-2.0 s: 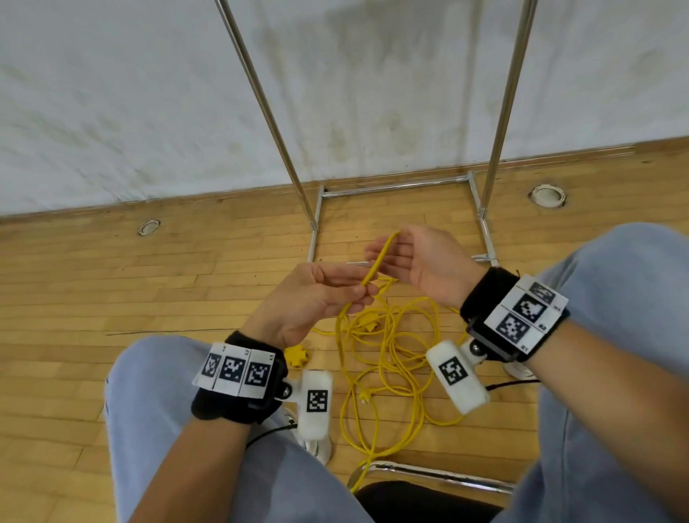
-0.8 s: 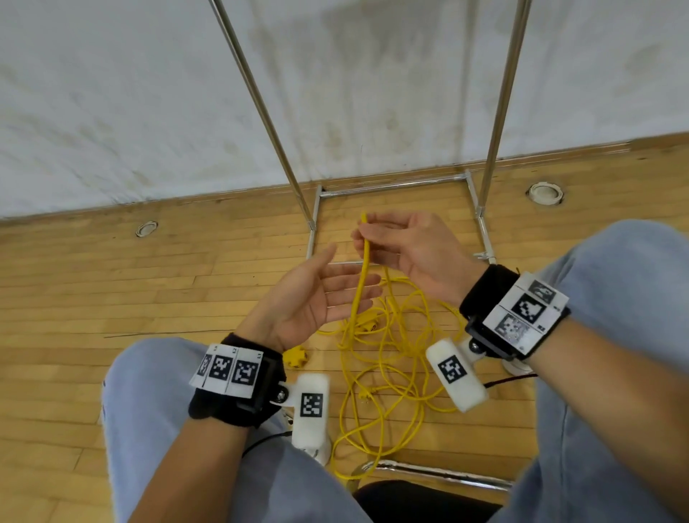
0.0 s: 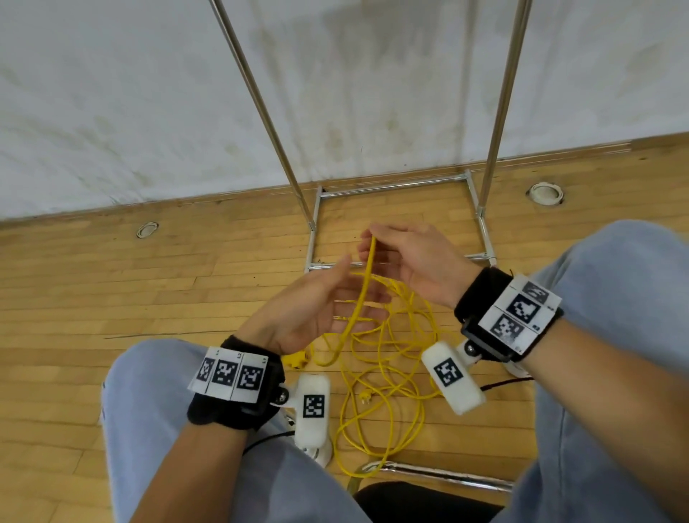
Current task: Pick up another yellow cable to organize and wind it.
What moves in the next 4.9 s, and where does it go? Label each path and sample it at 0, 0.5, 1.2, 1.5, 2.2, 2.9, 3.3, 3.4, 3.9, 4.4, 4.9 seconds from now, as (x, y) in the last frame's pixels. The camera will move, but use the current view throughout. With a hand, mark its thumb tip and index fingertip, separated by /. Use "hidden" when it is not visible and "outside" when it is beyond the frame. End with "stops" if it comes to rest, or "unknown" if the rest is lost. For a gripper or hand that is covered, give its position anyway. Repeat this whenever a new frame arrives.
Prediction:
long yellow extension cable: (379, 350) (377, 352) (377, 358) (376, 353) (371, 364) (380, 354) (371, 357) (372, 354) stops
left hand: (351, 255)/(381, 292) (334, 249)/(351, 247) (325, 256)/(348, 256) (343, 259)/(359, 260) (322, 251)/(347, 254) (333, 247)/(369, 280) (325, 254)/(340, 255) (322, 244)/(336, 241) (346, 241)/(382, 276) (334, 255)/(349, 241) (333, 245)/(362, 274)
right hand: (369, 227)/(361, 240) (353, 273)/(341, 278) (334, 322)/(329, 323) (357, 265)/(350, 267) (331, 321)/(326, 324) (355, 242)/(345, 252) (337, 307)/(330, 307) (347, 291)/(335, 289) (363, 221)/(352, 225) (342, 287)/(336, 285) (358, 233)/(346, 252)

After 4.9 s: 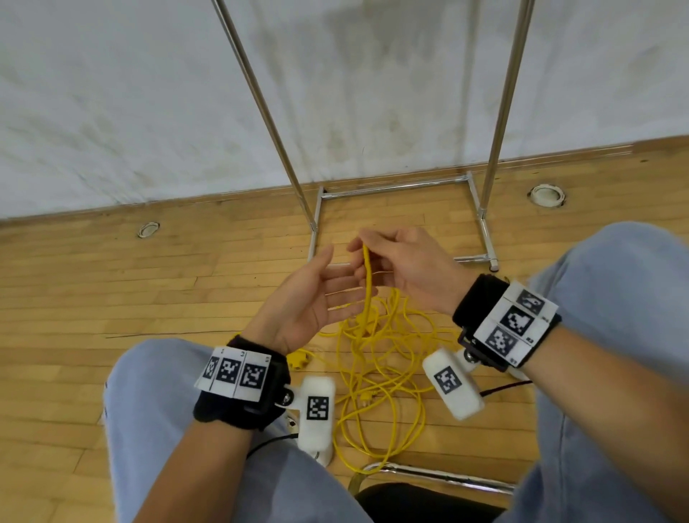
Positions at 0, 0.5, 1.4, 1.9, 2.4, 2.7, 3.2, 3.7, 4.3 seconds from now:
long yellow extension cable: (379, 354) (371, 354) (375, 364) (379, 359) (378, 348) (374, 349) (374, 350) (366, 361) (376, 350)
left hand: (336, 246)/(365, 275) (348, 264)/(363, 252) (325, 265)/(352, 274) (367, 273)/(380, 277) (338, 253)/(350, 258) (337, 250)/(350, 257) (332, 247)/(373, 280) (319, 272)/(335, 267) (341, 268)/(362, 273)
right hand: (361, 234)/(349, 253) (377, 241)/(358, 251) (336, 310)/(326, 311) (362, 246)/(376, 275) (405, 242)/(396, 255) (380, 245)/(374, 261) (354, 235)/(345, 250) (337, 316)/(329, 318) (373, 246)/(376, 256)

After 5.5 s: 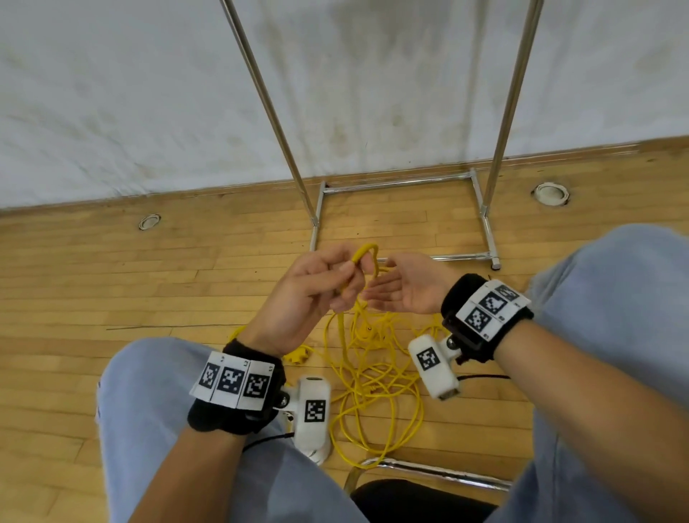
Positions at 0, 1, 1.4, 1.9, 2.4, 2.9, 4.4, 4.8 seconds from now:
long yellow extension cable: (375, 350) (371, 327) (369, 332) (369, 347) (370, 345) (378, 345) (384, 335) (385, 344)
left hand: (353, 267)/(372, 273) (320, 241)/(327, 240) (358, 222)/(364, 251) (332, 231)/(338, 229) (371, 237)/(385, 248) (383, 257)/(391, 274) (374, 247)/(376, 259) (372, 268)/(380, 285)
right hand: (380, 268)/(367, 287) (372, 221)/(360, 224) (362, 225)/(351, 224) (353, 284)/(343, 282) (364, 242)/(363, 266) (402, 239)/(389, 247) (401, 237)/(385, 250) (402, 253)/(394, 254)

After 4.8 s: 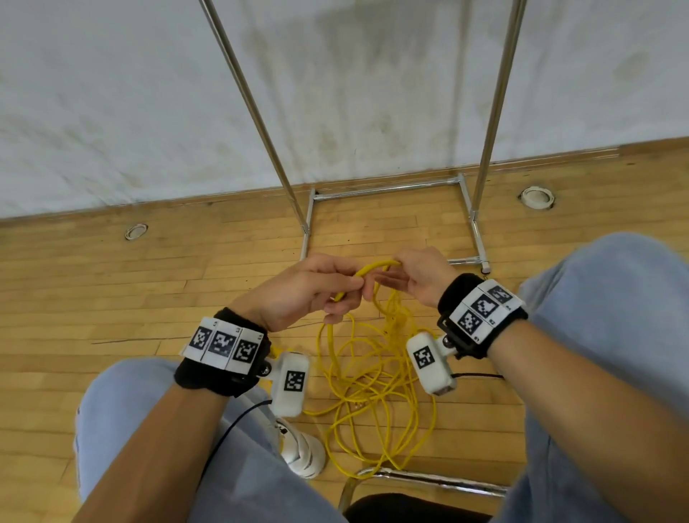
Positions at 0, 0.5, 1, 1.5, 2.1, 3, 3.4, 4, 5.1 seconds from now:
long yellow extension cable: (377, 356) (364, 347) (368, 345) (370, 349) (367, 346) (369, 356) (370, 344) (380, 348) (373, 354)
left hand: (362, 281)/(370, 298) (330, 227)/(355, 253) (349, 231)/(365, 231) (332, 228)/(363, 259) (335, 228)/(352, 218) (330, 243)/(340, 236) (343, 229)/(362, 224) (337, 225)/(373, 258) (362, 261)/(372, 261)
right hand: (392, 263)/(385, 263) (343, 245)/(328, 239) (365, 244)/(349, 247) (361, 220)/(349, 225) (361, 254)/(345, 253) (341, 304)/(334, 309) (360, 272)/(347, 268) (370, 210)/(359, 213) (370, 252)/(373, 263)

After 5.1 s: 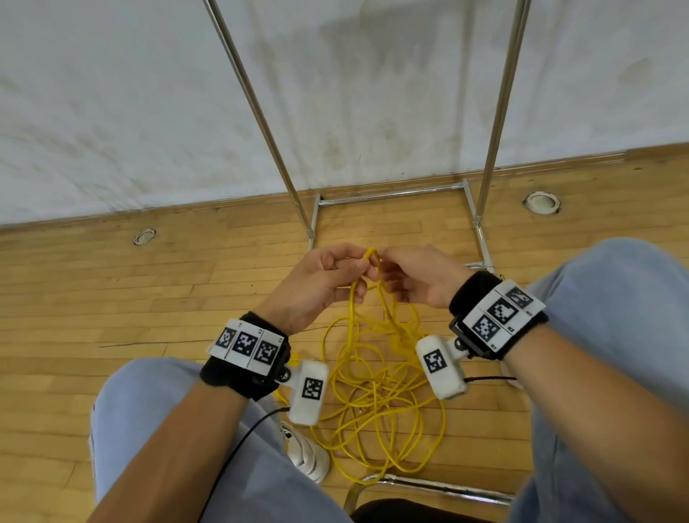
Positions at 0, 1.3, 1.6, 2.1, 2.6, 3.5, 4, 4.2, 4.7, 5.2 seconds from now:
long yellow extension cable: (377, 358) (368, 363) (371, 362) (371, 352) (366, 354) (371, 357) (366, 347) (367, 344) (359, 338) (351, 334)
left hand: (366, 266)/(376, 265) (318, 241)/(328, 265) (341, 240)/(339, 274) (318, 229)/(299, 212) (332, 250)/(334, 266) (360, 280)/(358, 300) (329, 238)/(335, 253) (329, 232)/(335, 247) (308, 221)/(316, 238) (296, 211)/(307, 228)
right hand: (374, 257)/(377, 267) (347, 292)/(344, 299) (351, 278)/(350, 295) (363, 252)/(349, 257) (339, 288)/(326, 285) (360, 286)/(369, 278) (360, 240)/(360, 259) (390, 228)/(384, 250) (360, 271)/(357, 270) (364, 298)/(371, 319)

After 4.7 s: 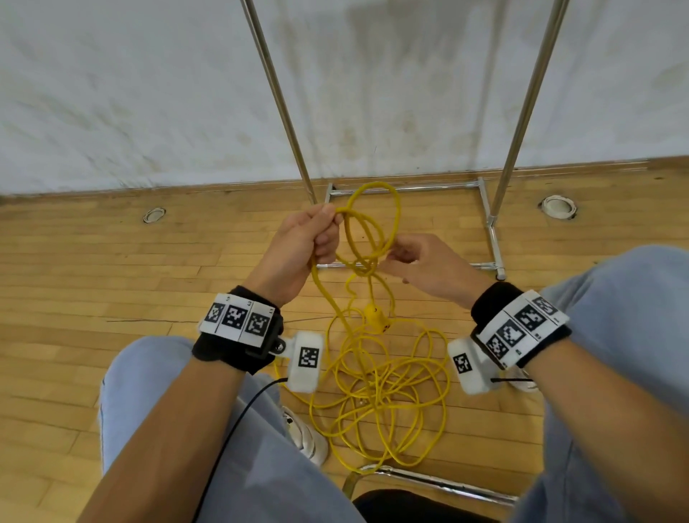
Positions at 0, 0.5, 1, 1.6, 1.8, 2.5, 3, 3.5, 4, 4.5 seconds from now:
long yellow extension cable: (374, 329) (368, 324) (368, 318) (374, 322) (378, 320) (383, 316) (380, 327) (376, 341) (370, 326) (374, 337)
left hand: (331, 207)/(338, 225) (320, 195)/(331, 214) (308, 190)/(318, 209) (316, 202)/(317, 224) (319, 208)/(319, 226) (341, 220)/(340, 242) (352, 225)/(355, 216) (362, 254)/(362, 252) (320, 202)/(320, 207) (353, 214)/(348, 215)
right hand: (378, 262)/(374, 260) (378, 289)/(382, 311) (370, 297)/(373, 322) (406, 230)/(404, 251) (397, 237)/(384, 257) (408, 206)/(399, 233) (404, 227)/(394, 244) (367, 242)/(374, 261) (394, 252)/(396, 284) (383, 256)/(377, 258)

